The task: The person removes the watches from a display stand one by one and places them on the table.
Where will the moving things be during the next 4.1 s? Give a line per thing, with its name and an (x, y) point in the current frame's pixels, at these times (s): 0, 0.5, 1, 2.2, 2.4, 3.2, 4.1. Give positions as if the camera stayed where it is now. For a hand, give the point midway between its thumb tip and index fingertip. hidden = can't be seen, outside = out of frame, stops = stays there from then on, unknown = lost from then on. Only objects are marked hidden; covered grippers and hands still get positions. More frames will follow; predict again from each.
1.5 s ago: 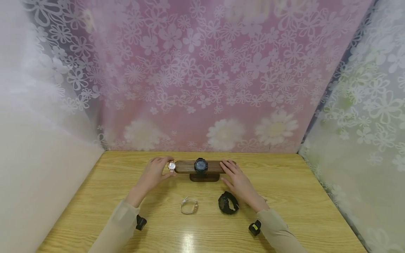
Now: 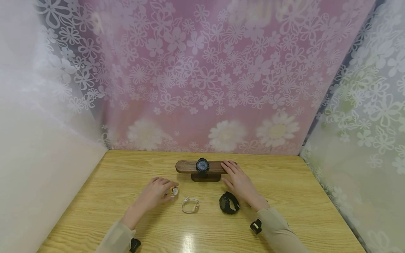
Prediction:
rose-gold watch with white dial: (174, 192) (173, 201) (171, 203) stops
left hand: (180, 191) (180, 201) (180, 203) (188, 180) (193, 175) (209, 164) (207, 167)

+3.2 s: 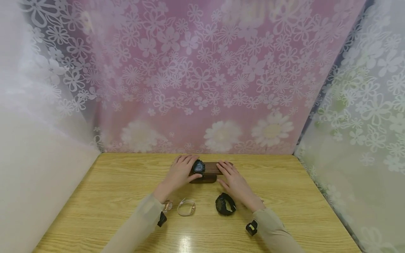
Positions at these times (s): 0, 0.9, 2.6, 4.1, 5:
black digital watch with blue-grey face: (199, 167) (196, 167) (177, 168) (157, 177) (141, 198)
left hand: (205, 166) (203, 168) (184, 168) (165, 176) (150, 198)

